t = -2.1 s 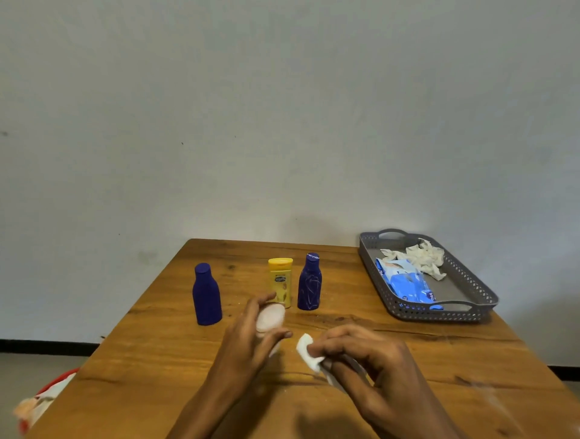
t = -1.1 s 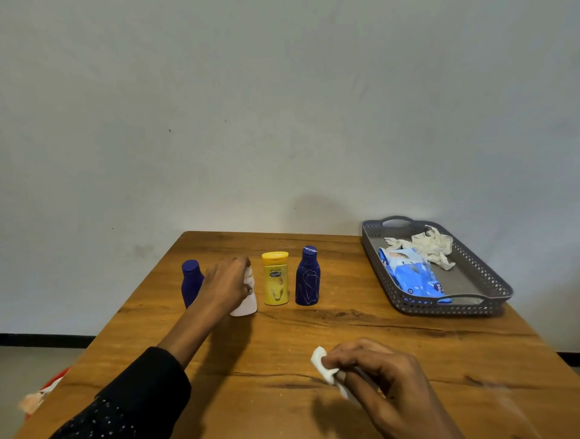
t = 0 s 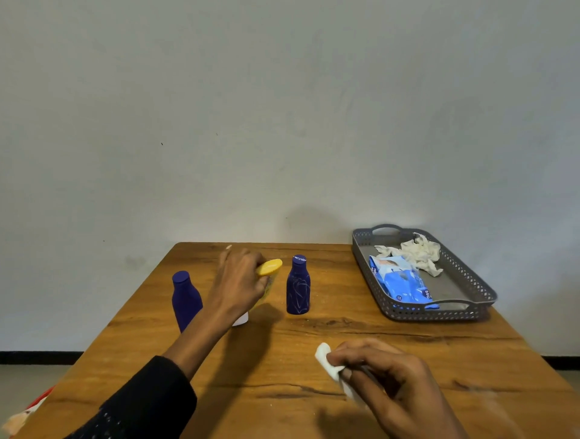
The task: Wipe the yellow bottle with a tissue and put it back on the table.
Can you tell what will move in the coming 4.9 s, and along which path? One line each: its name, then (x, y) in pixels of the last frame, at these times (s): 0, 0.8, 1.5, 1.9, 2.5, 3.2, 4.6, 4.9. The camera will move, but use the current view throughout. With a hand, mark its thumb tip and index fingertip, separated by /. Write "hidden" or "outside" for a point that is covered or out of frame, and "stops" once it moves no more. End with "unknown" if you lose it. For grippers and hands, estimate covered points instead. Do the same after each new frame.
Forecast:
yellow lotion bottle: (267, 277) (329, 307) (323, 362) (323, 375) (328, 393) (296, 369) (312, 417) (304, 415)
white tissue: (330, 364) (308, 329) (353, 297) (321, 354) (313, 352) (312, 431) (317, 434) (311, 433)
left hand: (271, 275)/(268, 265) (322, 349)/(320, 310) (325, 345)/(322, 317) (305, 325)/(308, 316) (293, 321)/(320, 323) (264, 307)/(285, 309) (278, 307)/(330, 319) (286, 310)/(327, 309)
right hand: (346, 367)/(329, 358) (324, 363)/(305, 334) (371, 323)/(354, 293) (336, 393)/(316, 351) (322, 397)/(310, 360) outside (329, 411)/(313, 414) outside/(306, 426)

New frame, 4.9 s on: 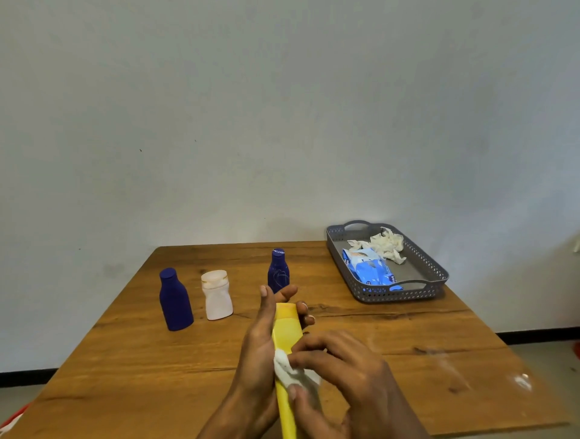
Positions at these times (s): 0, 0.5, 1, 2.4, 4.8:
yellow lotion bottle: (286, 369) (297, 375) (292, 377) (276, 342) (302, 365)
white tissue: (292, 373) (287, 310) (276, 300) (280, 387) (311, 306)
left hand: (268, 283)/(303, 284) (258, 287)/(318, 293) (257, 285)/(314, 292) (230, 276)/(264, 289) (253, 303)/(285, 299)
right hand: (294, 384)/(288, 368) (299, 312)/(289, 293) (292, 310)/(283, 289) (300, 387)/(287, 378) (311, 319)/(300, 300)

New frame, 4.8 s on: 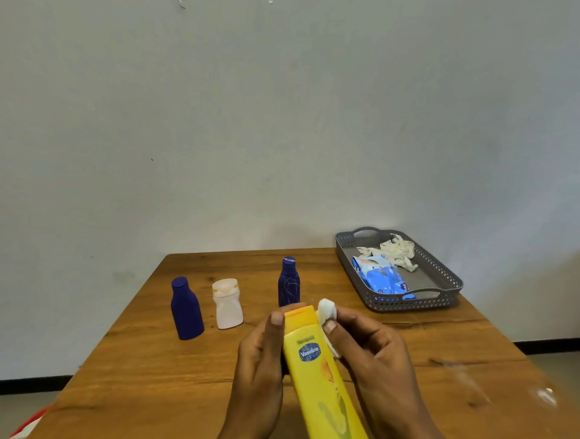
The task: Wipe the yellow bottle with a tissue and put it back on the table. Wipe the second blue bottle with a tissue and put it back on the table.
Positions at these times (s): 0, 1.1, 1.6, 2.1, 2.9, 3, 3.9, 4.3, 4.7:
yellow lotion bottle: (320, 380) (274, 303) (269, 305) (270, 305) (265, 307) stops
dark blue bottle: (289, 283) (289, 283) (289, 283) (289, 283) (292, 285) (298, 272) (353, 322) (351, 326) (366, 348)
white tissue: (327, 319) (343, 387) (348, 388) (353, 385) (377, 376) (380, 376) (367, 317) (365, 323) (381, 314)
left hand: (269, 314)/(300, 311) (264, 288)/(264, 274) (261, 295)/(261, 277) (266, 301)/(254, 274) (297, 268)/(289, 257) (302, 262)/(292, 252) (378, 336)/(381, 308) (379, 336)/(377, 311) (388, 336)/(368, 303)
right hand: (328, 332)/(316, 312) (341, 386)/(336, 370) (346, 385)/(343, 373) (352, 387)/(347, 372) (373, 388)/(372, 377) (377, 387)/(377, 375) (378, 333)/(365, 309) (380, 342)/(368, 313) (396, 324)/(387, 302)

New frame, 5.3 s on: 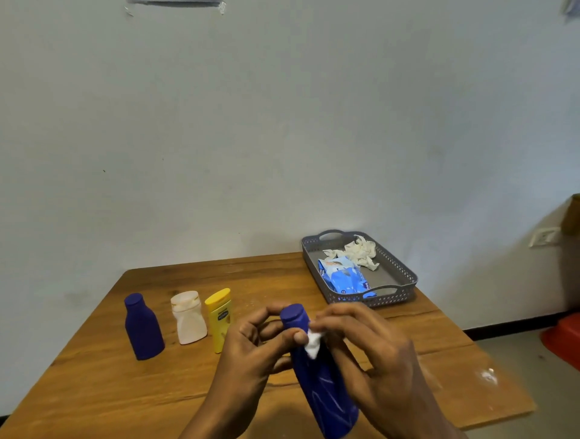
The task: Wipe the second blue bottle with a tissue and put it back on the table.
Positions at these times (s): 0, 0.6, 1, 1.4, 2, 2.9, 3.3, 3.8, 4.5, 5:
dark blue bottle: (320, 377) (322, 391) (290, 364) (293, 384) (302, 381) (278, 394) (266, 393) (254, 388) (235, 365) (244, 357)
white tissue: (314, 343) (309, 335) (301, 393) (286, 365) (302, 361) (278, 356) (262, 379) (256, 407) (263, 408) (277, 389)
left hand: (315, 333)/(298, 312) (298, 331)/(301, 316) (272, 319)/(272, 307) (272, 316)/(276, 313) (263, 316)/(288, 310) (246, 313)/(285, 308) (246, 311)/(276, 303) (230, 310)/(260, 304) (196, 295)/(229, 293) (219, 295)/(248, 301)
right hand: (327, 339)/(311, 323) (318, 344)/(303, 320) (299, 402)/(289, 386) (291, 378)/(280, 361) (316, 354)/(301, 339) (293, 353)/(278, 334) (277, 374)/(260, 362) (255, 415)/(252, 403) (283, 402)/(259, 396) (278, 380)/(265, 370)

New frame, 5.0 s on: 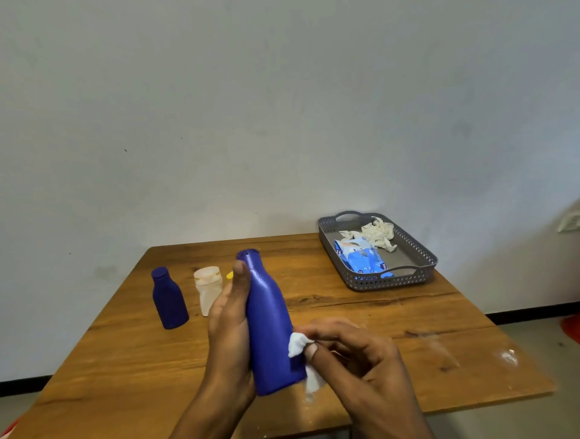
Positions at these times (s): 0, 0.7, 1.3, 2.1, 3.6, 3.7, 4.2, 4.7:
dark blue bottle: (269, 326) (273, 326) (273, 332) (271, 321) (294, 353) (291, 352) (252, 329) (275, 352)
white tissue: (304, 355) (274, 332) (269, 301) (294, 341) (313, 309) (313, 327) (330, 357) (328, 312)
left hand: (246, 266)/(272, 274) (245, 264)/(279, 262) (257, 269)/(288, 269) (248, 263)/(270, 276) (272, 285)/(305, 268) (261, 284)/(291, 272) (213, 273)/(229, 257) (275, 300)/(293, 280)
right hand: (303, 347)/(293, 337) (293, 327)/(272, 316) (291, 304)/(269, 288) (311, 328)/(290, 326) (299, 321)/(300, 306) (304, 373)/(291, 337) (344, 390)/(321, 337) (336, 306)/(334, 297)

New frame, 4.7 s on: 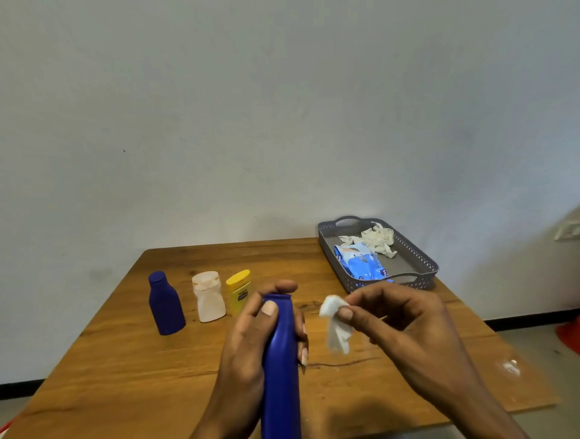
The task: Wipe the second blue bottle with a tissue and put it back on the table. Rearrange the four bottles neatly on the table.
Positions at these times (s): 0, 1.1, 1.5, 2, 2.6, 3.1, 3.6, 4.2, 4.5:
dark blue bottle: (281, 367) (315, 339) (338, 323) (334, 320) (319, 323) (310, 324) (309, 331) (291, 327) (293, 320)
white tissue: (336, 324) (365, 335) (382, 339) (400, 268) (408, 276) (410, 281) stops
left hand: (282, 311)/(300, 290) (351, 316)/(345, 299) (371, 311)/(367, 298) (364, 325)/(358, 308) (345, 311)/(340, 301) (333, 309)/(331, 299) (334, 313)/(334, 296) (316, 308)/(296, 291) (282, 317)/(251, 284)
right hand: (345, 318)/(342, 308) (373, 315)/(378, 311) (391, 327)/(373, 315) (407, 265)/(405, 255) (421, 272)/(412, 262) (422, 284)/(414, 272) (376, 286)/(367, 274) (299, 344)/(284, 325) (293, 324)/(284, 298)

